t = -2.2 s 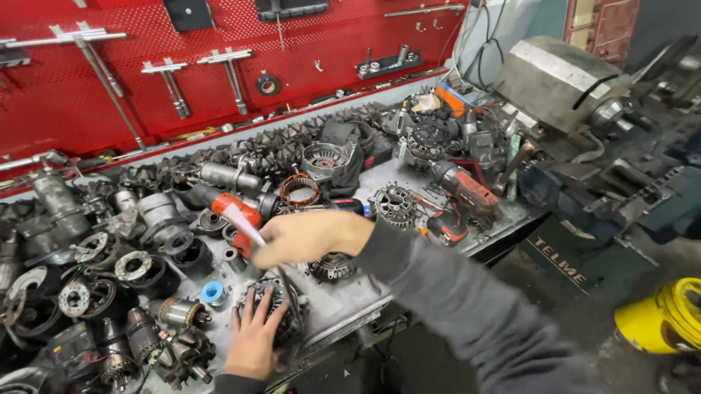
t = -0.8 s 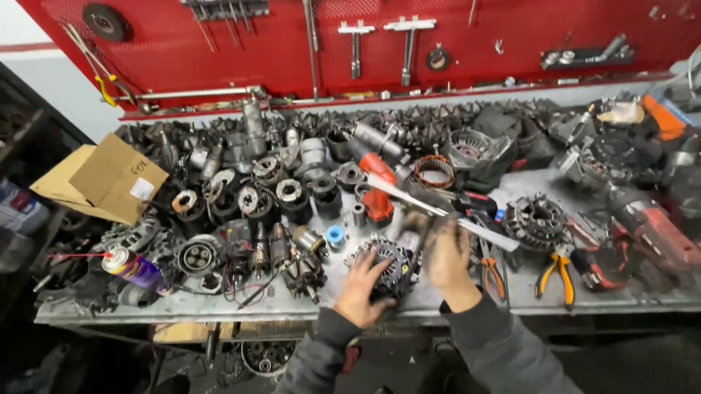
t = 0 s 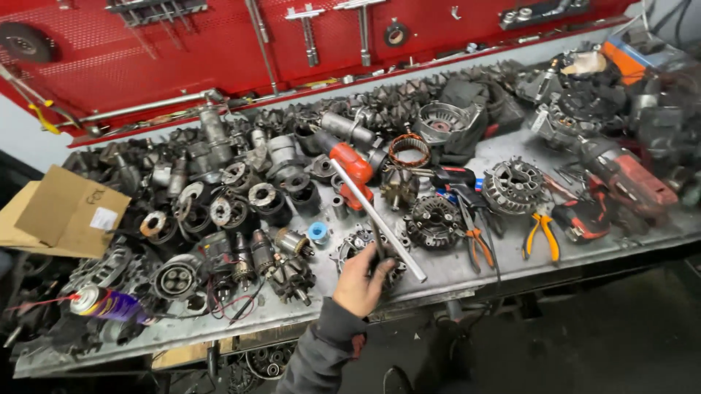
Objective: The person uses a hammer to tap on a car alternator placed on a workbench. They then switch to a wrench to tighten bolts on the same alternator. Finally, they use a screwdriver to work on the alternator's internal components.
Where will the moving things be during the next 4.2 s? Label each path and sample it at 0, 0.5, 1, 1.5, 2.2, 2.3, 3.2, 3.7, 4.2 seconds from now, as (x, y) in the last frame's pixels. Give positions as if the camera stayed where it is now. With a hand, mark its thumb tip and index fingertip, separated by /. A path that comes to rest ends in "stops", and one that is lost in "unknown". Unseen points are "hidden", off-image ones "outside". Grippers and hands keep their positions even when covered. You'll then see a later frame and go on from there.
metal T-handle socket wrench: (379, 235) (397, 250) (393, 234) (389, 218) (411, 232) (418, 230) (511, 287) (511, 273) (500, 239)
left hand: (392, 263)/(389, 252) (401, 273)/(396, 261) (398, 270)/(392, 252) (393, 263)/(388, 242) (383, 299)/(376, 261) (373, 301)/(372, 260) (377, 312)/(371, 296) (363, 302)/(364, 298) (399, 259)/(341, 218)

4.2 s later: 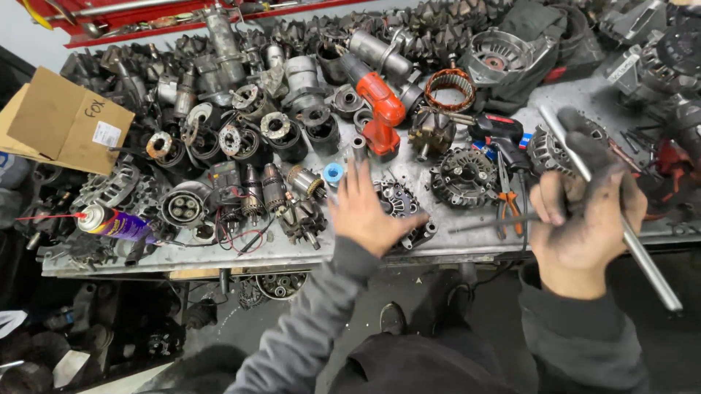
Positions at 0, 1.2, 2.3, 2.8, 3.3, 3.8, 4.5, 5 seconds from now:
metal T-handle socket wrench: (570, 214) (475, 161) (389, 227) (396, 200) (403, 205) (402, 200) (437, 178) (632, 250)
car alternator with black rectifier plate: (394, 214) (388, 214) (380, 230) (379, 215) (379, 215) (379, 215) (391, 220) (385, 216)
left hand: (426, 212)/(364, 156) (405, 253)/(374, 199) (382, 255)/(374, 201) (401, 229)/(390, 203) (408, 238)/(406, 208) (412, 244)/(405, 204) (383, 259)/(375, 235) (387, 254)/(389, 249)
right hand: (618, 166)/(572, 150) (501, 98)/(474, 124) (402, 235)/(369, 213) (369, 213)/(370, 186) (362, 208)/(362, 171) (367, 204)/(368, 182) (398, 170)/(402, 156) (699, 224)/(661, 210)

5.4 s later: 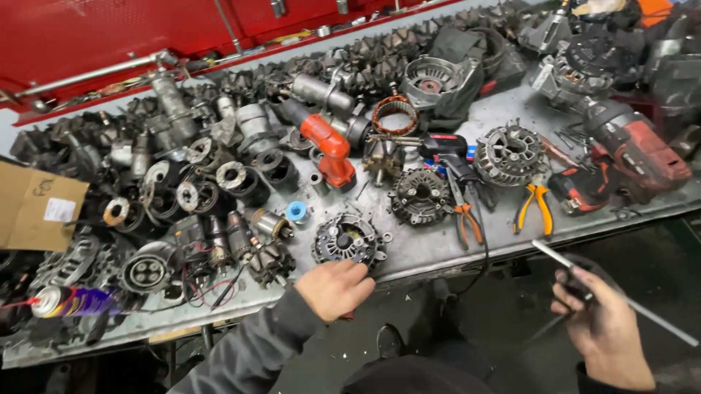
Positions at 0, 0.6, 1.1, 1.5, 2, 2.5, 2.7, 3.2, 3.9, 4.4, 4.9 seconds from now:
metal T-handle socket wrench: (586, 300) (661, 269) (490, 138) (505, 135) (506, 134) (483, 146) stops
car alternator with black rectifier plate: (348, 243) (376, 243) (376, 243) (376, 243) (376, 243) (376, 243) (376, 243) (385, 251) (351, 261) stops
long black-handled screwdriver: hidden hidden (674, 165) (674, 165) (674, 165) (678, 177) outside (533, 309) (441, 329) (434, 340) (429, 344)
left hand: (357, 295)/(357, 286) (501, 282)/(485, 259) (480, 217)/(473, 228) (486, 179)/(476, 197) (485, 170)/(473, 176) (485, 167)/(458, 166) (411, 200)/(393, 201) (363, 246)/(343, 232) (293, 253)/(312, 268) (312, 258)/(315, 255) (313, 258)/(316, 252)
right hand: (584, 272)/(570, 272) (679, 247)/(654, 231) (556, 212)/(543, 201) (558, 266)/(550, 256) (658, 223)/(673, 226) (671, 203)/(685, 199) outside (551, 330)/(546, 313) (464, 350)/(471, 336) (456, 358)/(463, 348) (457, 357)/(449, 363)

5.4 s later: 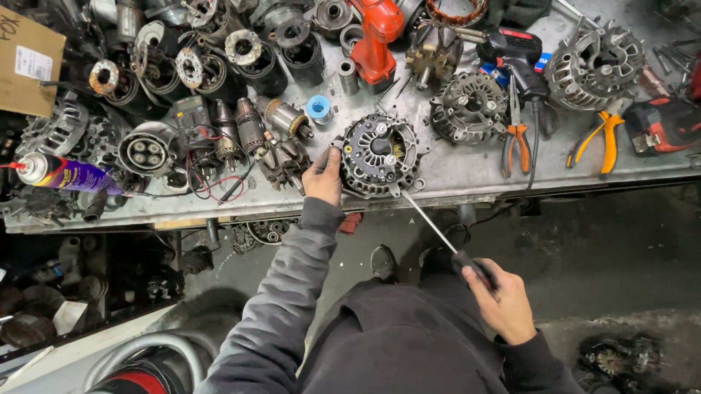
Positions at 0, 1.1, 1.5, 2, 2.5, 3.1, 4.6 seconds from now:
left hand: (335, 150)/(335, 147) (337, 156)/(335, 151) (338, 157)/(337, 152) (348, 168)/(340, 155) (351, 172)/(342, 159) (352, 174)/(338, 159) (339, 147)/(341, 133)
right hand: (467, 269)/(470, 266) (454, 280)/(468, 280) (451, 270)/(456, 270) (462, 260)/(456, 258) (463, 260)/(447, 271) (460, 261)/(459, 254) (470, 262)/(463, 261)

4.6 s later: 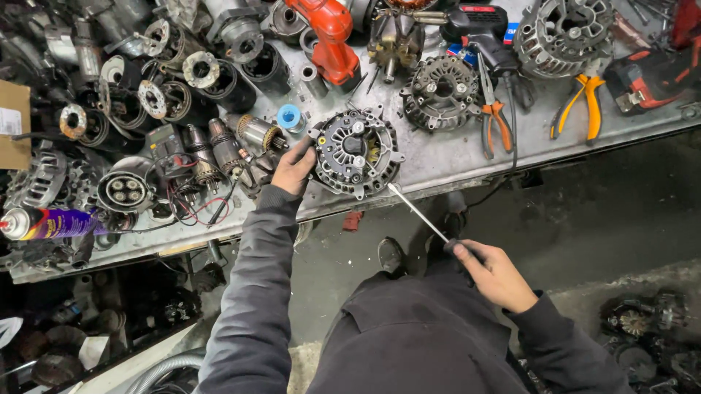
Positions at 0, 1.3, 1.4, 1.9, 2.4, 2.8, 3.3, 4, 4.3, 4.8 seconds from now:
car alternator with black rectifier plate: (355, 153) (356, 154) (359, 159) (359, 153) (362, 153) (363, 150) (362, 148) (363, 159) (368, 162) (369, 151)
long black-handled screwdriver: (444, 238) (439, 242) (441, 246) (436, 248) (446, 243) (442, 243) (447, 228) (447, 211) (446, 231) (447, 221)
left hand: (313, 152)/(314, 137) (316, 159)/(317, 136) (319, 158)/(319, 138) (318, 149)/(324, 127) (319, 148)/(322, 131) (321, 147)/(321, 130) (320, 148)/(321, 130) (321, 146)/(326, 128) (326, 148)/(331, 133) (330, 159)/(325, 132)
right hand: (457, 251)/(451, 249) (453, 240)/(448, 271) (453, 242)/(449, 272) (451, 242)/(448, 275) (458, 246)/(462, 268) (452, 244)/(466, 264) (456, 227)/(481, 253) (451, 205)/(467, 213) (454, 227)/(472, 246) (455, 223)/(478, 237)

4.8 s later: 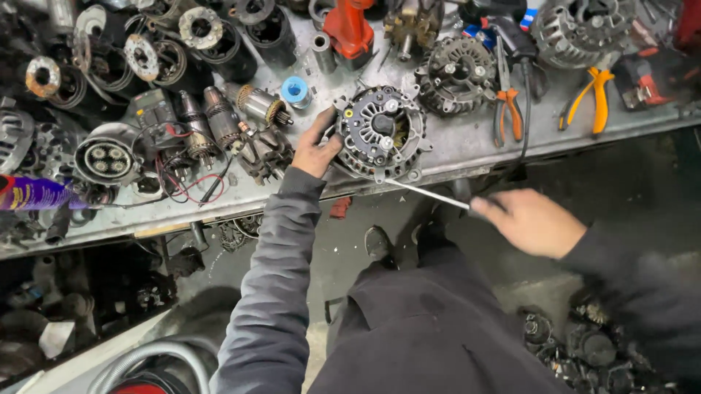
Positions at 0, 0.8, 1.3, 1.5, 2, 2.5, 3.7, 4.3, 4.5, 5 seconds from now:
car alternator with black rectifier plate: (380, 132) (373, 124) (375, 124) (374, 124) (372, 128) (376, 128) (366, 123) (369, 136) (364, 132) (353, 133)
long black-handled screwdriver: (464, 205) (482, 203) (483, 169) (481, 162) (478, 177) (460, 206) (492, 215) hidden hidden hidden
left hand: (339, 139)/(335, 111) (335, 140)/(325, 111) (335, 139)/(327, 110) (335, 140)/(327, 108) (333, 145)/(323, 115) (337, 146)/(326, 111) (322, 132)/(308, 95) (311, 142)/(298, 125) (330, 176)/(310, 163) (308, 150)/(298, 125)
right hand: (475, 207)/(494, 221) (493, 205)/(507, 214) (487, 158)/(545, 180) (482, 149)/(538, 173) (487, 171)/(529, 185) (476, 209)/(471, 210) (508, 221)/(502, 223) (420, 141)/(428, 115) (420, 104)/(417, 93) (395, 118)/(383, 89)

